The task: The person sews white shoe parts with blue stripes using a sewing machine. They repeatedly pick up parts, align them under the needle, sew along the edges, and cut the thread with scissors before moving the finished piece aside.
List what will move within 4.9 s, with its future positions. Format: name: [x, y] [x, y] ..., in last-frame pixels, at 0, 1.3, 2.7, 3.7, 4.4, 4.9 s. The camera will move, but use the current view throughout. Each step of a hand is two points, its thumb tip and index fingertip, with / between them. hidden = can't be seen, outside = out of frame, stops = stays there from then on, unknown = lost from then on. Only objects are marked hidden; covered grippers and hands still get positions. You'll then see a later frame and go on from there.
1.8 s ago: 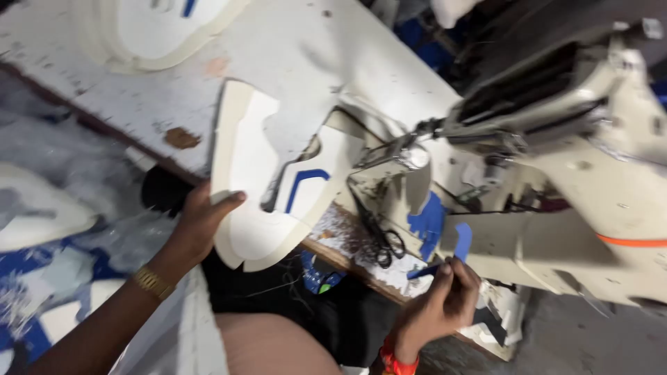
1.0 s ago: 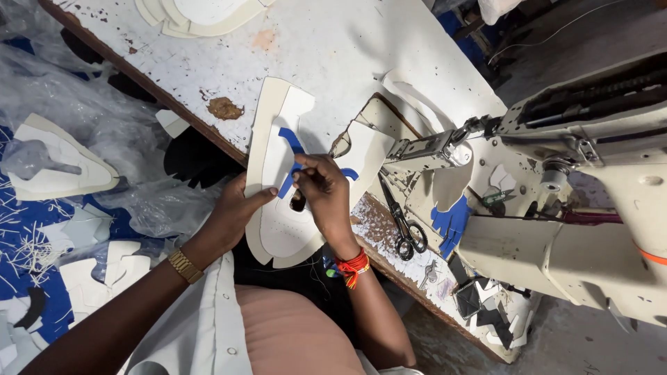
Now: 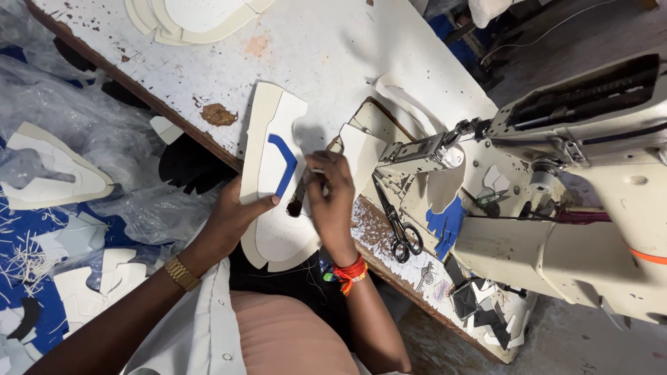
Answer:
white shoe upper: [273, 187] [310, 194] [363, 201] [383, 225] [380, 190] [381, 168]
blue angled stripe: [290, 162] [321, 183] [389, 193] [405, 234] [409, 188] [415, 177]
left hand: [276, 199]/[275, 180] [302, 229]/[304, 208] [361, 227]/[367, 223] [372, 245]/[393, 238] [386, 180]/[396, 183] [396, 164]/[402, 169]
right hand: [310, 175]/[308, 158] [321, 183]/[338, 163] [387, 193]/[389, 182] [419, 222]/[424, 201] [426, 190]/[436, 173] [433, 184]/[440, 164]

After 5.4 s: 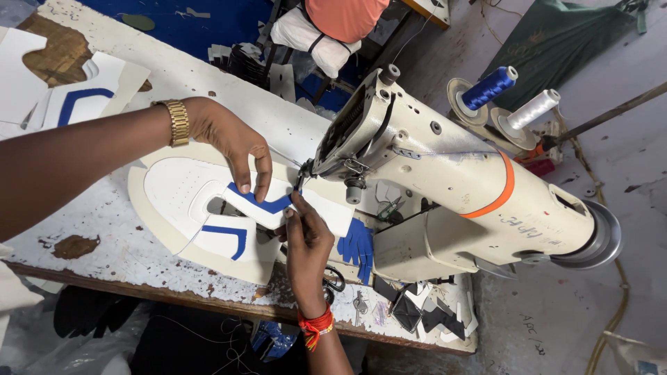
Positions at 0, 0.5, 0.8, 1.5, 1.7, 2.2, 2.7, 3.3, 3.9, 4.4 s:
white shoe upper: [235, 211] [245, 224] [255, 222] [259, 217] [264, 217] [294, 228] [301, 234] [308, 227] [305, 220] [309, 210]
blue angled stripe: [271, 207] [281, 206] [286, 204] [290, 194] [291, 192] [294, 187] [295, 185] [296, 184] [294, 181] [298, 169]
left hand: [245, 196]/[259, 199] [251, 217]/[268, 209] [261, 213]/[275, 206] [270, 206]/[279, 198] [268, 206]/[282, 197] [289, 222]/[295, 210] [291, 220]/[301, 207] [292, 223]/[298, 206] [290, 223]/[298, 203] [294, 207]/[294, 197]
right hand: [290, 213]/[294, 194] [290, 217]/[297, 194] [289, 224]/[298, 198] [285, 230]/[297, 196] [290, 228]/[297, 195] [346, 225]/[345, 208] [365, 254]/[358, 246] [338, 247]/[347, 229] [329, 250]/[337, 239] [332, 235]/[339, 226]

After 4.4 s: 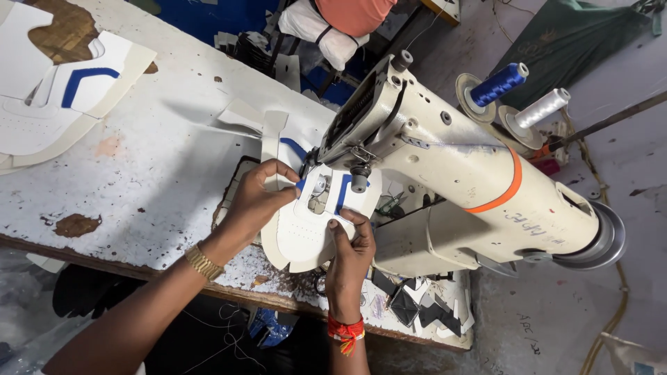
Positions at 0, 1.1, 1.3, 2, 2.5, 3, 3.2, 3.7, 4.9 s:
white shoe upper: [313, 198] [311, 194] [311, 194] [311, 194] [311, 194] [311, 194] [311, 194] [310, 183] [288, 204]
blue angled stripe: [303, 156] [292, 158] [292, 158] [292, 158] [292, 158] [292, 158] [292, 158] [290, 155] [271, 206]
black scissors: hidden [296, 260] [295, 270] [258, 261] [243, 243] [263, 252] [263, 252] [288, 256] hidden
white shoe upper: [242, 117] [236, 122] [242, 126] [223, 143] [209, 148] [242, 90] stops
left hand: [298, 194]/[298, 184] [279, 151]/[257, 134] [269, 139]/[259, 138] [238, 182]/[229, 170] [232, 183]/[223, 178] [234, 174]/[224, 142] [233, 165]/[227, 140] [297, 140]/[306, 142] [295, 178]/[293, 154]
right hand: [334, 224]/[342, 215] [315, 286]/[316, 259] [316, 299]/[311, 268] [248, 286]/[269, 252] [232, 260]/[252, 224] [256, 276]/[270, 249] [268, 287]/[273, 257] [305, 279]/[307, 257] [317, 226]/[313, 185]

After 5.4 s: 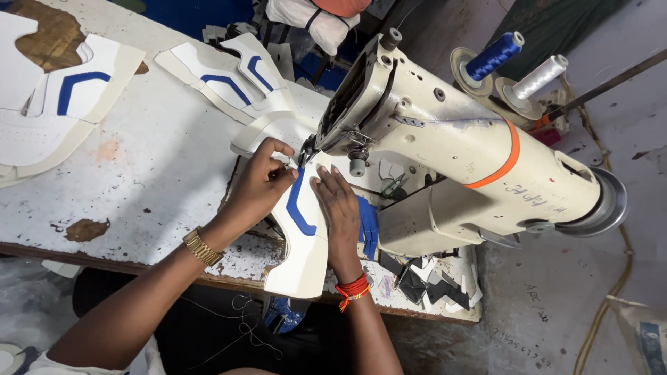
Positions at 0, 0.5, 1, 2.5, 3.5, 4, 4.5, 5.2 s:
white shoe upper: [297, 187] [297, 176] [298, 180] [297, 172] [293, 170] [293, 169] [294, 157] [297, 161]
blue angled stripe: [292, 206] [287, 202] [289, 194] [299, 172] [300, 169] [300, 168] [298, 164] [302, 168]
left hand: [296, 173]/[291, 157] [289, 189]/[295, 158] [287, 179]/[293, 157] [295, 170]/[290, 142] [296, 160]/[309, 143] [295, 155]/[304, 140] [290, 176]/[282, 146] [297, 169]/[291, 143]
right hand: [316, 201]/[312, 176] [309, 219]/[303, 194] [309, 211]/[303, 188] [318, 193]/[312, 165] [327, 215]/[316, 169] [323, 213]/[316, 169] [317, 208]/[315, 169] [314, 207]/[317, 168]

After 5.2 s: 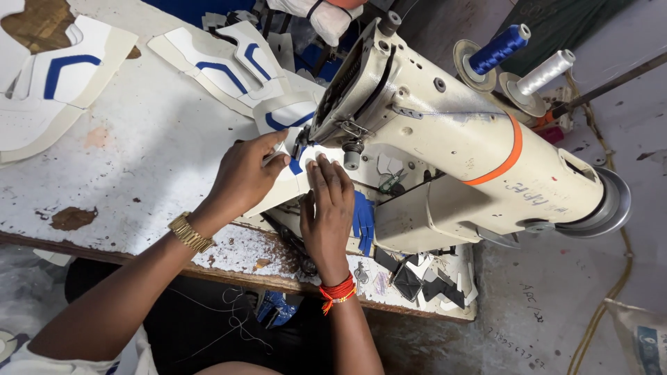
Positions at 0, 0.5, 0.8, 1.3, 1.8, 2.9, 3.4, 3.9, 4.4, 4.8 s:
white shoe upper: [290, 151] [289, 148] [287, 147] [291, 159] [298, 161] [321, 184] stops
blue angled stripe: [295, 158] [294, 159] [294, 158] [303, 151] [314, 150] hidden hidden hidden hidden hidden
black scissors: [292, 240] [292, 240] [292, 240] [292, 240] [292, 240] [279, 232] [287, 231] [297, 233] stops
white shoe upper: [27, 83] [27, 83] [27, 83] [27, 83] [27, 83] [9, 55] [14, 56] [147, 220] [154, 239] [178, 228]
left hand: [289, 160]/[285, 133] [288, 156]/[284, 132] [288, 153]/[289, 132] [288, 147]/[297, 135] [292, 141]/[306, 131] [110, 107]/[56, 55] [53, 84]/[7, 44] [199, 268]/[184, 227] [148, 263]/[158, 249] [149, 249]/[151, 240]
right hand: [307, 199]/[310, 159] [306, 198]/[312, 160] [309, 199]/[312, 161] [308, 200]/[313, 163] [305, 202]/[311, 165] [296, 249]/[315, 227] [302, 250]/[315, 230] [195, 261]/[211, 215] [205, 254]/[195, 238] [300, 255]/[292, 246]

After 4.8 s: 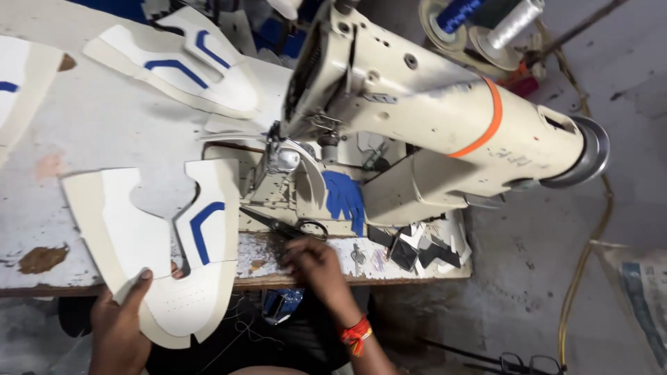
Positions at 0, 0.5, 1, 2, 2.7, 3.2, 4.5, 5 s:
white shoe upper: [172, 250] [181, 251] [171, 252] [142, 280] [145, 279] [146, 276] [168, 267] [181, 256]
blue angled stripe: hidden [337, 182] [377, 205] [155, 247] [161, 248] [173, 244] [197, 238] [214, 232]
left hand: [147, 275]/[146, 266] [157, 272]/[153, 260] [155, 278]/[155, 267] [158, 286]/[161, 271] [168, 290]/[162, 272] [176, 291]/[171, 271] [201, 278]/[203, 271] [214, 272]/[216, 260]
right hand: [299, 255]/[290, 246] [337, 195]/[340, 187] [374, 219]/[381, 213] [170, 259]/[163, 250] [186, 246]/[175, 237] [178, 250]/[180, 223] [200, 247]/[182, 227] [218, 240]/[200, 217]

